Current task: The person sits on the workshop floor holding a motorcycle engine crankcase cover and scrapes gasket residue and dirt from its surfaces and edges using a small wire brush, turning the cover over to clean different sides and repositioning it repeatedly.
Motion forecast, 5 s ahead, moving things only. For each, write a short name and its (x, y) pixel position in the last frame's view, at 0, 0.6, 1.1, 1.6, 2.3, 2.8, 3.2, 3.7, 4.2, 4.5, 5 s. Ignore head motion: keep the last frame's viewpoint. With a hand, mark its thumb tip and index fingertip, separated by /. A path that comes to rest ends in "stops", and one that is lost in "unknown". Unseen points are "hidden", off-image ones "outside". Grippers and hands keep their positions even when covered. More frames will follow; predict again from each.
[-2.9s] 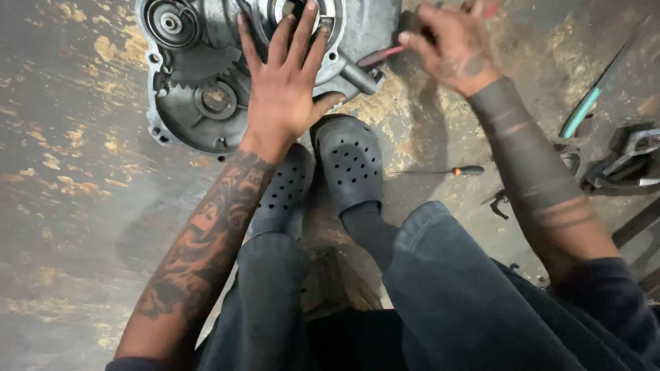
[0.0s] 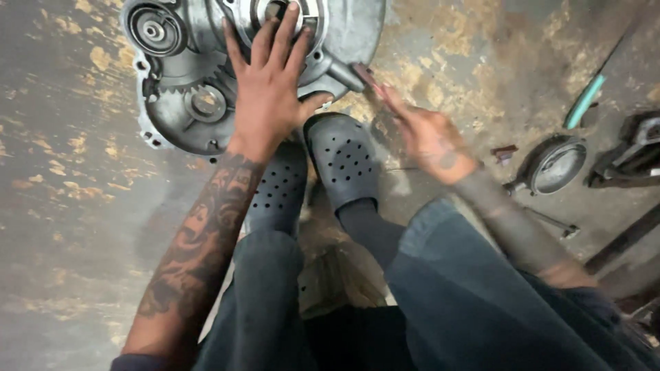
small red-handled wire brush: (397, 107) (408, 85) (431, 43) (399, 42) (422, 29) (414, 38) (409, 44) (408, 47) (401, 44) (402, 44) (419, 47)
right hand: (400, 116)/(387, 83) (444, 99)/(420, 68) (434, 49)/(422, 42) (400, 48)/(397, 44) (393, 53)/(385, 51) unknown

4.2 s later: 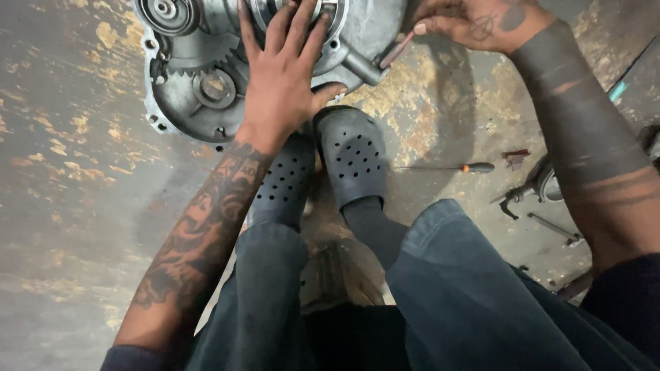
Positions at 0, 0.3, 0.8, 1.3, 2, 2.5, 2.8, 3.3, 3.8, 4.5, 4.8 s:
small red-handled wire brush: (418, 29) (418, 28) (437, 33) (423, 95) (402, 128) (366, 141) (353, 138) (365, 135) (459, 38) (418, 31) (407, 15)
right hand: (426, 28)/(422, 21) (426, 30)/(416, 27) (437, 32)/(435, 22) (412, 88)/(404, 77) (402, 113)/(394, 106) (370, 116)/(365, 112) (365, 114)/(362, 111) (366, 103)/(356, 101) (413, 51)/(423, 50) (394, 47)/(405, 37) (405, 17)/(398, 27)

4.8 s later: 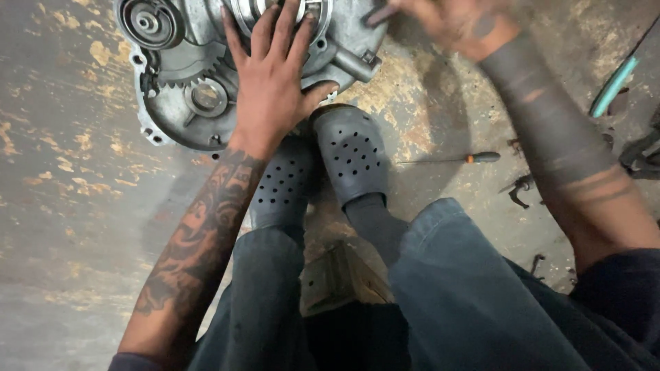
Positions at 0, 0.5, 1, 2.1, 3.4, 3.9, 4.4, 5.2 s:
small red-handled wire brush: (397, 8) (412, 9) (431, 18) (412, 13) outside outside outside outside
right hand: (395, 10)/(389, 21) (391, 19)/(396, 22) (376, 23)/(399, 34) (380, 34)/(400, 27) (379, 18)/(400, 10) (351, 0)/outside outside outside

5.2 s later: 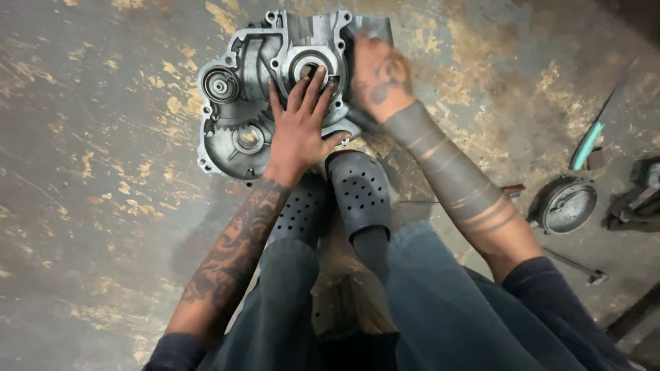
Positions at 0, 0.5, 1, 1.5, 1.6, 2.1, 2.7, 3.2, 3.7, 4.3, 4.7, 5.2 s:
small red-handled wire brush: (379, 70) (400, 66) (411, 42) (409, 14) (409, 9) (421, 45) (416, 54) (422, 107) (433, 97) (436, 77) (431, 87) (406, 108)
right hand: (366, 64)/(365, 35) (375, 47)/(368, 38) (379, 41)/(377, 34) (411, 16)/(408, 7) (393, 21)/(387, 14) (405, 30)/(410, 25) (390, 40)/(389, 37) (395, 109)/(389, 105) (397, 112)/(394, 117) (412, 105)/(415, 100) (404, 114)/(407, 107) (382, 110)/(377, 109)

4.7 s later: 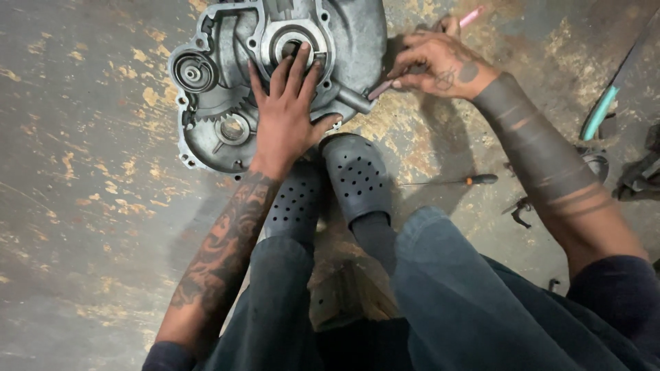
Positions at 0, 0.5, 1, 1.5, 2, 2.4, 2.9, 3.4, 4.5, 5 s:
grey metal engine crankcase: (277, 73) (274, 74) (271, 79) (258, 90) (249, 97) (245, 97) (225, 103) stops
small red-handled wire brush: (425, 54) (398, 80) (392, 90) (362, 121) (365, 103) (345, 110) (342, 104) (362, 121) (346, 115) (271, 109)
left hand: (344, 115)/(318, 60) (344, 115)/(316, 60) (330, 124)/(317, 69) (297, 149)/(290, 122) (281, 141)/(280, 122) (279, 139)/(265, 114) (287, 149)/(230, 95) (291, 156)/(265, 113) (208, 146)/(186, 130) (197, 145)/(160, 130)
right hand: (396, 86)/(399, 78) (371, 84)/(366, 83) (368, 102)/(361, 91) (338, 120)/(333, 112) (340, 107)/(333, 101) (315, 113)/(309, 108) (316, 112)/(305, 100) (338, 120)/(334, 111) (346, 119)/(350, 115) (279, 114)/(282, 111)

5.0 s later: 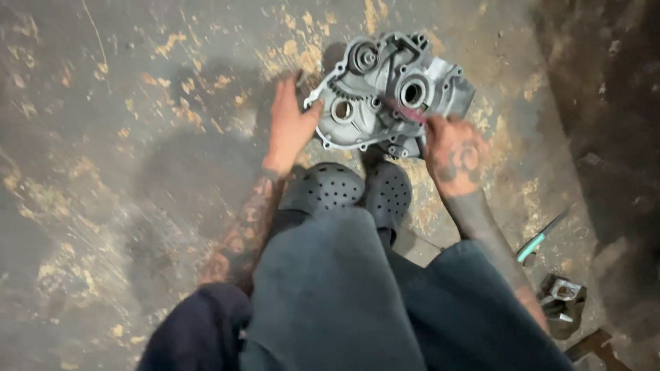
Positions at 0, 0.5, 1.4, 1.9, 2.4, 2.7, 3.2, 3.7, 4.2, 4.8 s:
grey metal engine crankcase: (390, 96) (387, 88) (386, 84) (388, 82) (391, 81) (393, 82) (404, 85) (404, 90) (401, 86) (401, 83)
small red-handled wire brush: (428, 123) (428, 108) (427, 89) (444, 47) (435, 86) (437, 67) (462, 33) (432, 57) (407, 76) (401, 82)
left hand: (321, 104)/(299, 71) (325, 103)/(306, 75) (334, 100)/(314, 61) (348, 85)/(328, 38) (350, 85)/(332, 42) (352, 87)/(334, 43) (355, 91)/(337, 46) (355, 92)/(334, 46) (353, 89)/(332, 45) (350, 86)/(333, 46)
right hand: (432, 130)/(434, 129) (429, 113)/(435, 122) (435, 96)/(440, 100) (454, 55)/(453, 51) (437, 79)/(443, 86) (443, 63)/(444, 65) (466, 42)/(470, 29) (505, 48)/(502, 54) (405, 99)/(408, 80) (406, 104)/(405, 84)

